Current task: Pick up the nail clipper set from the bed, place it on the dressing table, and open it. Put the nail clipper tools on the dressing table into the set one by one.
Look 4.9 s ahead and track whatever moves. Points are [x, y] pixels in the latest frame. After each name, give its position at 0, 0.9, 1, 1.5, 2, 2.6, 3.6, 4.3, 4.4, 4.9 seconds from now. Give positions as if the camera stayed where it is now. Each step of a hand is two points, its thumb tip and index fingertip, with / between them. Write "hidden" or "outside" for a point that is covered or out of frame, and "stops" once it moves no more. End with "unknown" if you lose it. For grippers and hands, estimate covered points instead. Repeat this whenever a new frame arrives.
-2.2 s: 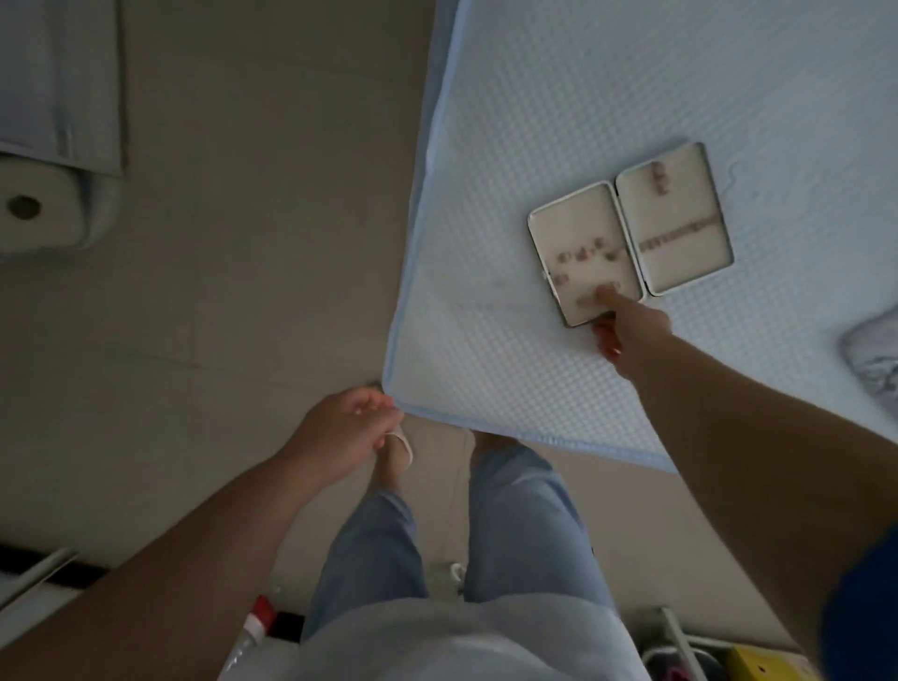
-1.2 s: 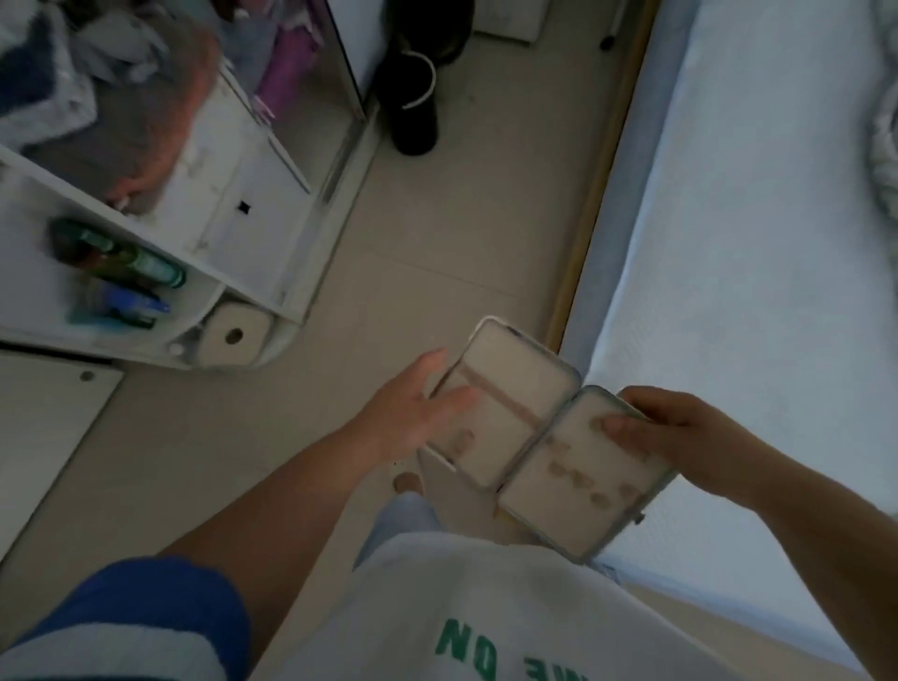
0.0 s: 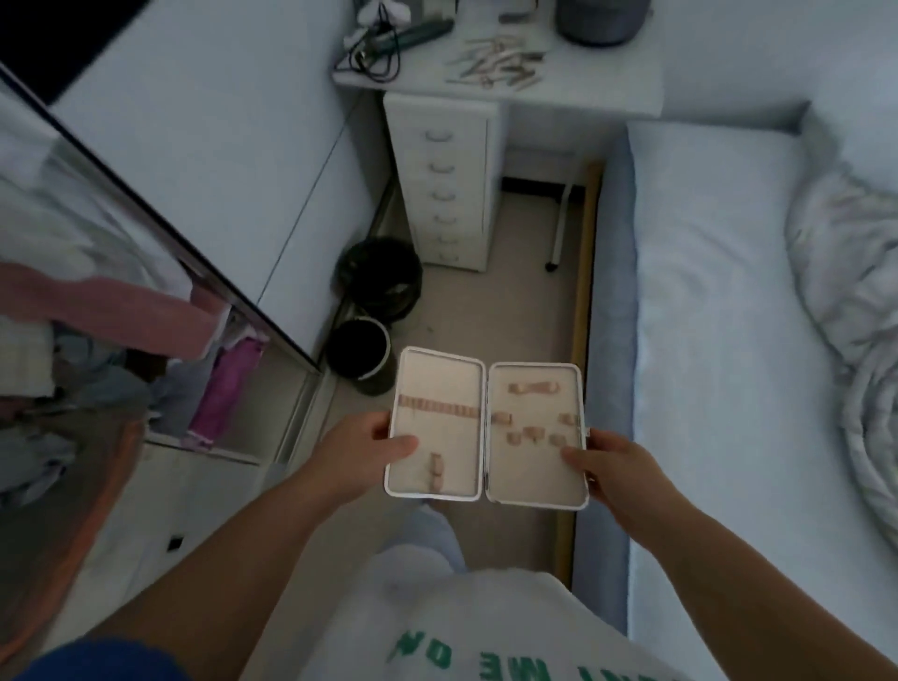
pink hinged manicure case: [485, 430] [541, 103] [535, 92] [530, 57] [552, 82] [613, 97] [595, 100] stops
left hand: [412, 442]/[422, 429] [496, 128]/[493, 136] [492, 116]/[489, 121] [505, 84]/[502, 78] [534, 102]/[535, 95] [596, 112]/[592, 114] [622, 98]/[598, 94] [614, 96]/[597, 101] stops
right hand: [561, 453]/[553, 437] [586, 139]/[579, 139] [579, 121]/[572, 122] [571, 76]/[570, 82] [586, 80]/[581, 78] [633, 79]/[620, 50] [600, 90]/[586, 88] [511, 65]/[509, 71] [500, 66]/[498, 71] [492, 68]/[491, 71]

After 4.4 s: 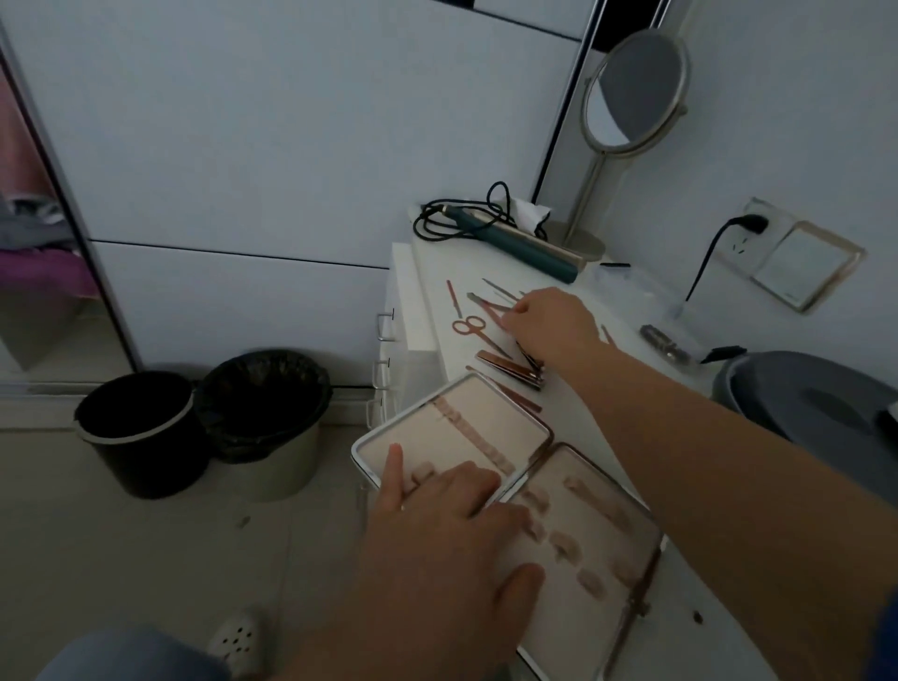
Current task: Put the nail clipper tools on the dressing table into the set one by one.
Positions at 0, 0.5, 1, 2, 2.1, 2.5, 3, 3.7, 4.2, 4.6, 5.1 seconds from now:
pink hinged manicure case: [511, 487] [507, 494] [518, 505] [553, 544] [553, 542] [558, 547] [548, 539] stops
rose gold cuticle nipper: [492, 307] [498, 308] [534, 345] [727, 649] [733, 653] [737, 653] [743, 660] [669, 619] [625, 635] [621, 632] [619, 630]
left hand: [550, 583]/[537, 546] [543, 587]/[529, 545] [545, 577]/[544, 517] [630, 663]/[632, 637] [648, 652]/[652, 651] outside/[682, 634] [663, 630]/[665, 615] [666, 611]/[670, 584] [576, 675]/[573, 621] [596, 655]/[583, 640] [582, 638]/[584, 622]
right hand: [506, 310]/[513, 322] [507, 311]/[516, 320] [549, 366]/[541, 375] outside outside outside outside outside/[686, 658] outside/[675, 637] outside/[649, 619] outside/[671, 680]

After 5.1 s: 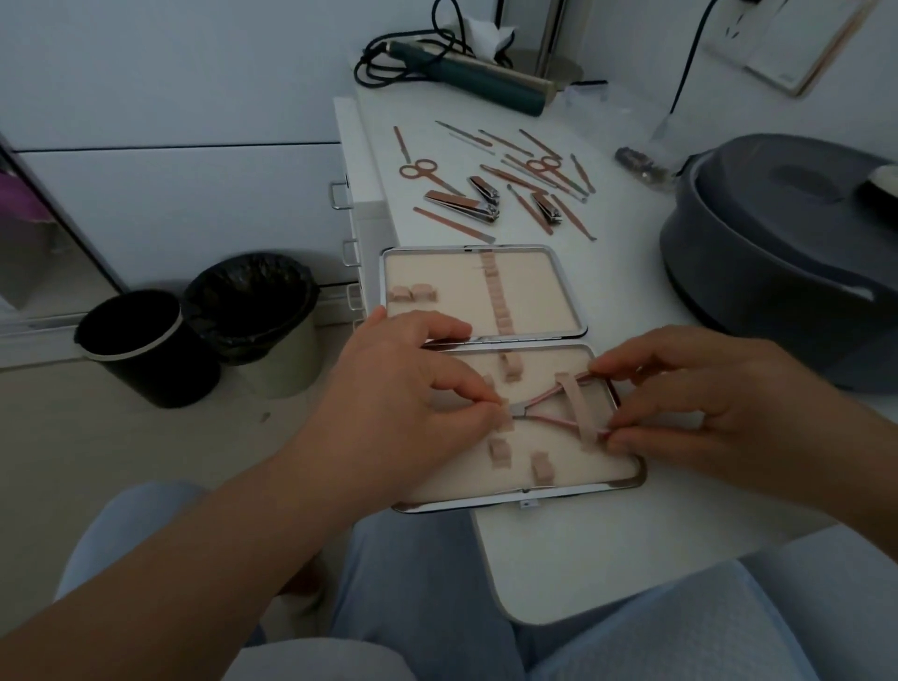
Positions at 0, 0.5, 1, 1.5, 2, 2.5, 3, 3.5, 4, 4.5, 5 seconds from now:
pink hinged manicure case: [487, 345] [487, 343] [509, 357] stops
rose gold cuticle nipper: [553, 406] [553, 401] [585, 414] [575, 419] stops
rose gold pointed scissors: [427, 174] [427, 174] [427, 174] [427, 174] [424, 173] [416, 155] [464, 251] [477, 368] [440, 388] [469, 385] [481, 400]
left hand: [508, 408]/[514, 399] [515, 408]/[511, 403] [554, 415]/[543, 407] [441, 348]/[457, 343] [430, 344]/[449, 347] [429, 343]/[452, 343] [416, 280]/[406, 249] [473, 367]/[477, 367] [425, 389]/[429, 393] [459, 371]/[469, 361] [476, 396]/[476, 394]
right hand: [605, 445]/[596, 435] [597, 444]/[598, 439] [610, 450]/[593, 390] [494, 236]/[488, 238] [450, 172]/[465, 172] [426, 166]/[450, 176] [483, 288]/[485, 302] [517, 372]/[518, 366] [566, 359]/[561, 365] stops

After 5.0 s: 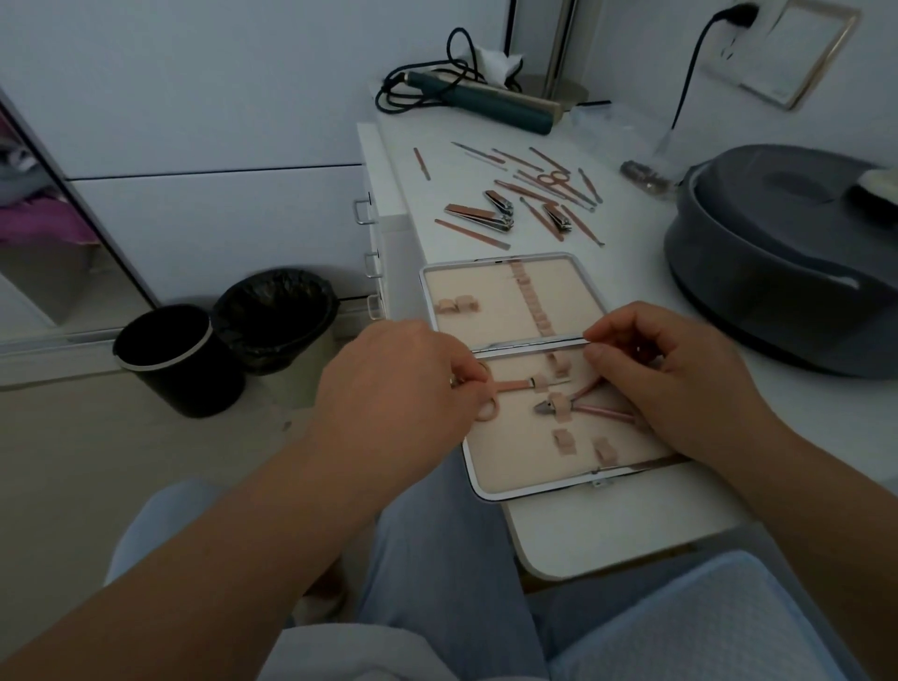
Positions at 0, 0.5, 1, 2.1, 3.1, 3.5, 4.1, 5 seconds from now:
rose gold round-tipped scissors: [558, 181] [558, 181] [558, 181] [555, 179] [502, 232] [479, 342] [461, 421] [523, 450]
left hand: [498, 381]/[498, 379] [501, 381]/[501, 372] [471, 337]/[478, 322] [469, 333]/[467, 330] [465, 264]/[458, 236] [469, 341]/[471, 324] [460, 422]/[492, 394] [528, 450]/[524, 434]
right hand: [577, 348]/[578, 349] [581, 349]/[577, 352] [573, 253]/[574, 260] [573, 187]/[589, 181] [526, 269]/[534, 287] [524, 370]/[509, 364] [582, 381]/[576, 384] [594, 378]/[593, 376]

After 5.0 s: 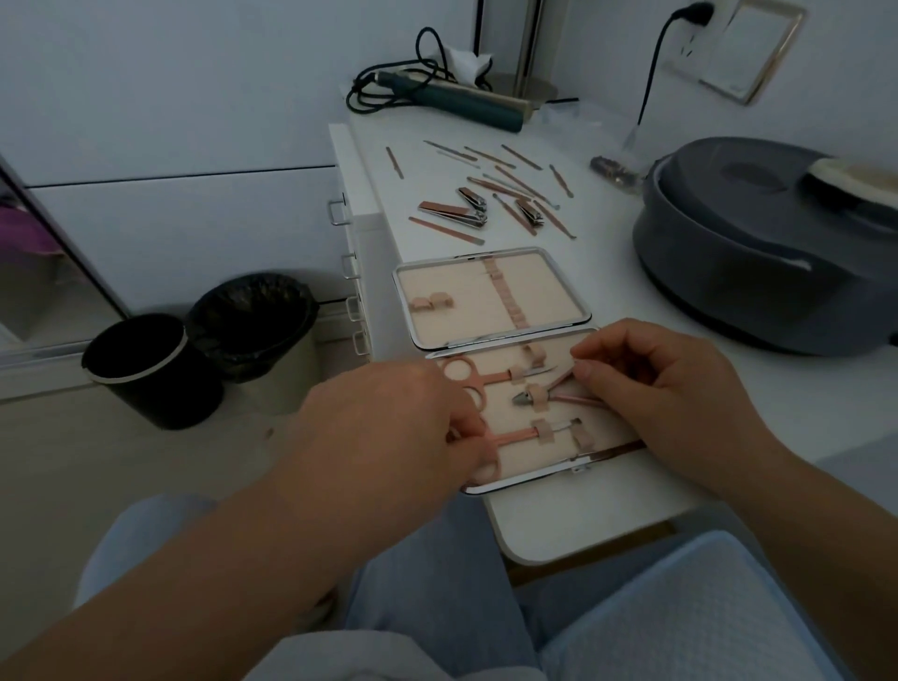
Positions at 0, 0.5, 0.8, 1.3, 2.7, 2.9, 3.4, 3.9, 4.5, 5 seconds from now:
rose gold round-tipped scissors: [501, 440] [507, 431] [497, 420] stops
rose gold tweezers: [498, 188] [498, 188] [498, 188] [498, 188] [495, 167] [491, 144] [538, 332] [600, 426] [611, 434] [585, 433]
left hand: [505, 438]/[501, 423] [508, 433]/[506, 412] [497, 421]/[499, 409] [481, 370]/[483, 352] [459, 327]/[469, 318] [460, 329]/[470, 319] [519, 329]/[519, 320] [586, 404]/[579, 414] [551, 420]/[556, 407] [565, 424]/[570, 423]
right hand: [567, 366]/[566, 363] [568, 360]/[563, 364] [570, 359]/[565, 362] [568, 373]/[557, 356] [522, 171]/[522, 186] [511, 150]/[506, 160] [561, 332]/[559, 353] [622, 444]/[593, 418] [650, 439]/[613, 428] [612, 437]/[595, 434]

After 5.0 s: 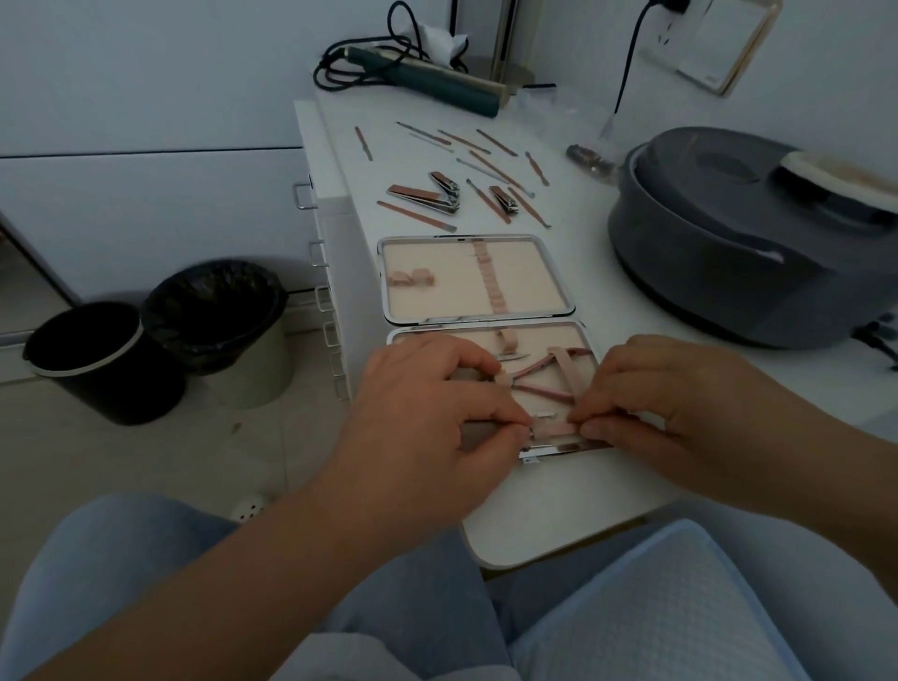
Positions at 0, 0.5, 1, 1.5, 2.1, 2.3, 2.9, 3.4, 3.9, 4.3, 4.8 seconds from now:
large rose gold nail clipper: [422, 198] [422, 198] [422, 198] [422, 198] [422, 198] [422, 198] [415, 194] [388, 178] [411, 253] [435, 297] [488, 303]
left hand: [536, 421]/[541, 420] [531, 425]/[537, 423] [529, 426]/[535, 423] [533, 429]/[540, 406] [423, 325]/[433, 325] [419, 344]/[431, 336] [419, 347]/[433, 340] [373, 248]/[374, 225] [412, 228]/[443, 278] [462, 303]/[468, 280] [458, 307]/[462, 276]
right hand: [584, 434]/[567, 431] [596, 435]/[582, 423] [589, 434]/[579, 432] [573, 430]/[564, 429] [475, 245]/[475, 251] [441, 185]/[438, 178] [430, 185]/[439, 205] [391, 174]/[422, 212] [417, 248]/[413, 215] [459, 281]/[457, 270] [510, 311]/[506, 285]

